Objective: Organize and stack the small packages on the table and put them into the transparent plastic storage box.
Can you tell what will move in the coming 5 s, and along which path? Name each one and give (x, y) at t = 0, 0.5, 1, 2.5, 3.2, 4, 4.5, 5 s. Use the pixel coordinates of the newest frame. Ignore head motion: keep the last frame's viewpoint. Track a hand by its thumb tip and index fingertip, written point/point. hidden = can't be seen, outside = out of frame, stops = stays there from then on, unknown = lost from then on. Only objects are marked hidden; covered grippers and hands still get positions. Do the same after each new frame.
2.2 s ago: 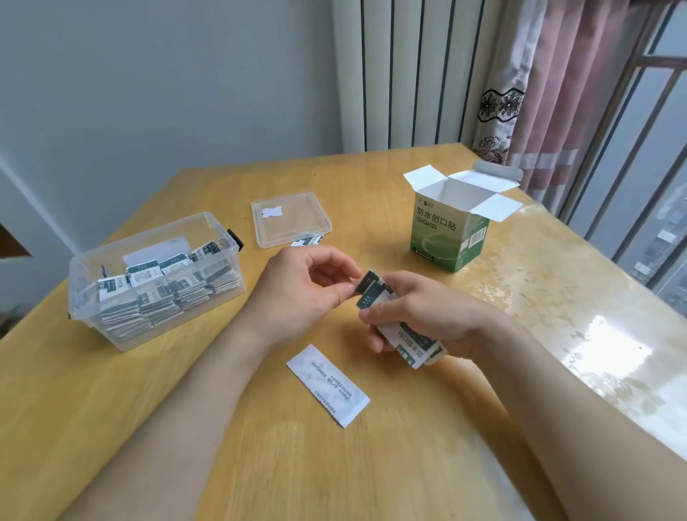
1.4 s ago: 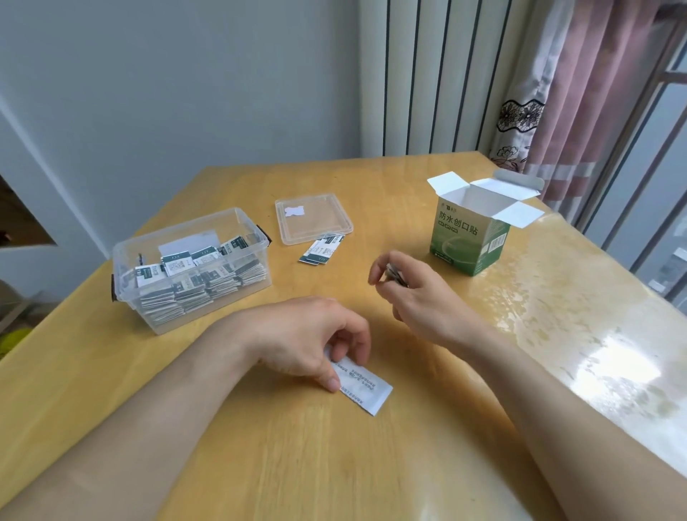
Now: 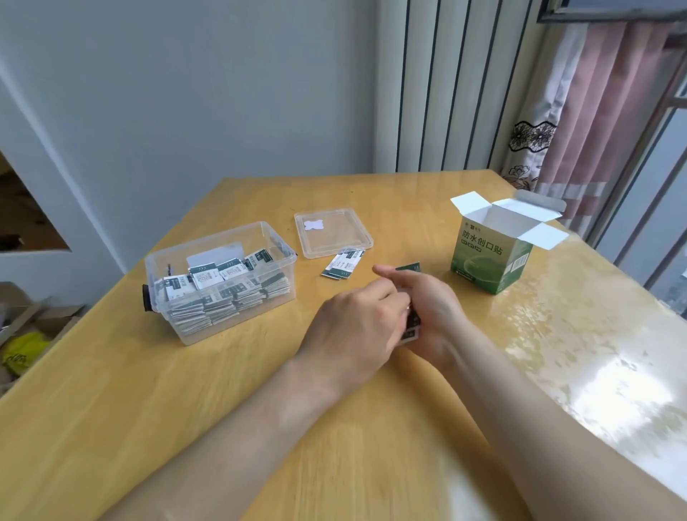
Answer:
stack of green and white bandage packets: (409, 312) (412, 310) (397, 299) (395, 243) (391, 238) (363, 232) (332, 239) (326, 212)
small pile of bandage packets: (343, 263) (343, 263) (343, 263) (360, 265) (360, 266) (340, 211) hidden hidden
left hand: (401, 310)/(393, 318) (420, 347)/(412, 287) (415, 337)/(411, 257) (347, 267)/(351, 256) (357, 269)/(349, 247) (373, 202)/(375, 195) (332, 193)/(319, 216) (360, 246)/(332, 157)
right hand: (377, 275)/(368, 274) (388, 289)/(393, 285) (381, 300)/(368, 293) (388, 261)/(385, 262) (385, 248)/(380, 256) (334, 250)/(349, 242) (328, 247)/(299, 233) (329, 233)/(317, 213)

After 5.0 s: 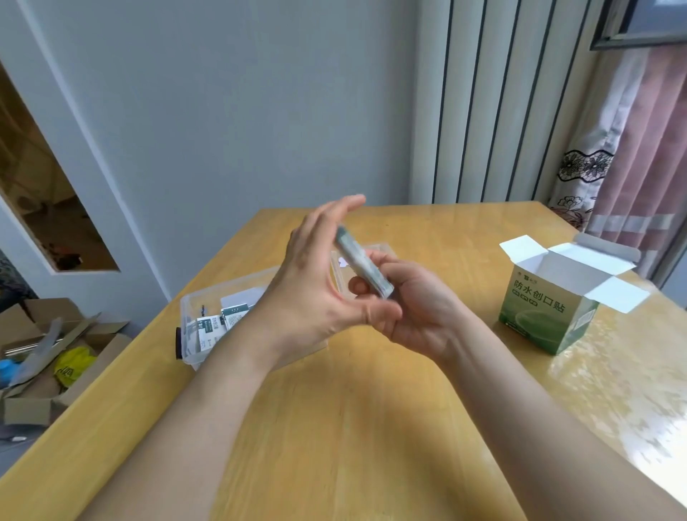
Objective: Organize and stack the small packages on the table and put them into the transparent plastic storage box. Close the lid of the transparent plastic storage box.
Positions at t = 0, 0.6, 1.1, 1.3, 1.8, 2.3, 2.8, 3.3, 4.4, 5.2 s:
stack of green and white bandage packets: (364, 263) (350, 277) (357, 293) (354, 298) (299, 280) (274, 299) (275, 313) (273, 308) (254, 319) (262, 315)
clear plastic lid with sticker: (376, 254) (376, 254) (376, 254) (376, 254) (376, 254) (376, 254) (376, 254) (376, 254) (376, 254) (361, 271)
left hand: (403, 307)/(372, 207) (378, 312)/(374, 248) (398, 333)/(392, 251) (337, 287)/(351, 249) (271, 258)/(273, 251) (252, 319)/(277, 319) (232, 326)/(271, 337) (230, 323)/(273, 326) (204, 318)/(239, 335) (379, 315)/(386, 293)
right hand: (366, 283)/(354, 261) (343, 259)/(325, 272) (340, 282)/(335, 296) (343, 302)/(323, 294) (285, 283)/(299, 278) (275, 300)/(280, 288) (287, 305)/(286, 300) (279, 307)/(282, 292) (267, 303)/(247, 322) (391, 296)/(383, 297)

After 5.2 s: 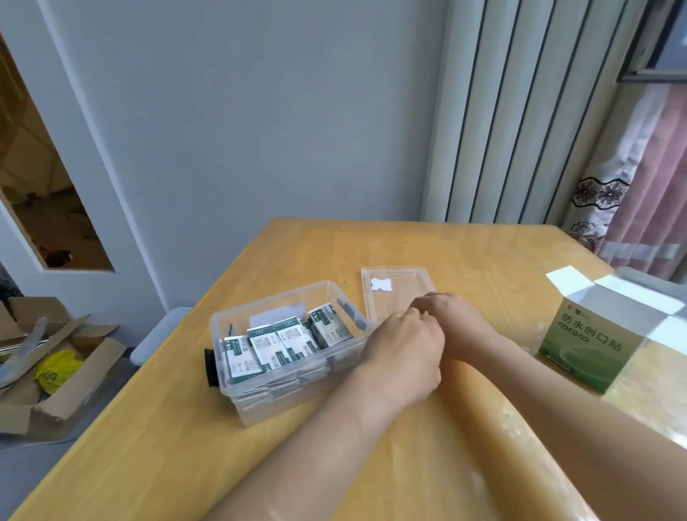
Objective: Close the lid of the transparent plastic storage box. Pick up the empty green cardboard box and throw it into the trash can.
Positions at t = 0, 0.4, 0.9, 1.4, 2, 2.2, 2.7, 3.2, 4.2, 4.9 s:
clear plastic lid with sticker: (399, 294) (445, 339) (376, 286) (299, 314) (296, 323) (301, 322) (311, 317) (318, 313) (335, 305) (335, 305)
transparent plastic storage box: (290, 352) (290, 352) (290, 352) (290, 352) (290, 352) (290, 352) (308, 351) (317, 346) (332, 331) (332, 331)
green cardboard box: (600, 334) (600, 334) (600, 334) (600, 334) (600, 334) (600, 334) (600, 334) (600, 334) (595, 322) outside
left hand: (423, 344)/(428, 320) (404, 400)/(428, 387) (338, 308)/(344, 312) (224, 330)/(232, 332) (223, 343)/(229, 349) (226, 341)/(234, 344) (242, 329)/(246, 313) (244, 319)/(256, 325) (414, 328)/(461, 325) outside
right hand: (426, 321)/(415, 321) (467, 315)/(458, 312) (423, 266)/(420, 258) (343, 301)/(350, 308) (350, 305)/(355, 308) (359, 309)/(360, 313) (361, 323)/(368, 321) (390, 315)/(396, 320) (618, 343)/(593, 323) unknown

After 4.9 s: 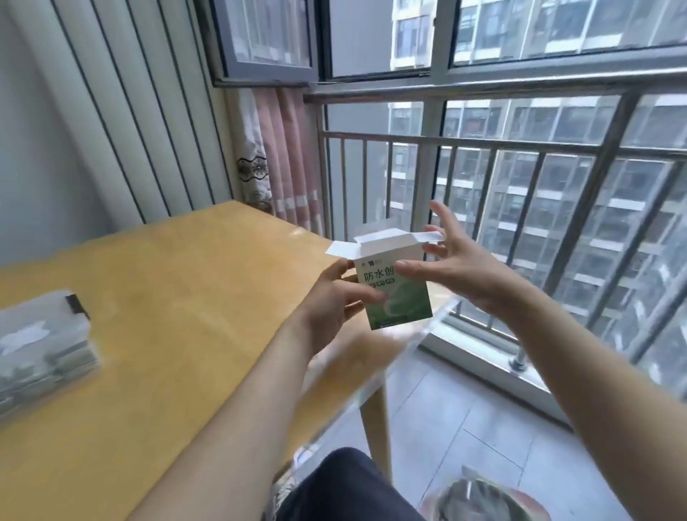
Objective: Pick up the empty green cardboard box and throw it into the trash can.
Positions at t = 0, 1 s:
green cardboard box: (392, 281) outside
left hand: (382, 304)/(379, 270) (519, 511)/(517, 500)
right hand: (393, 269)/(423, 200) outside/(532, 510)

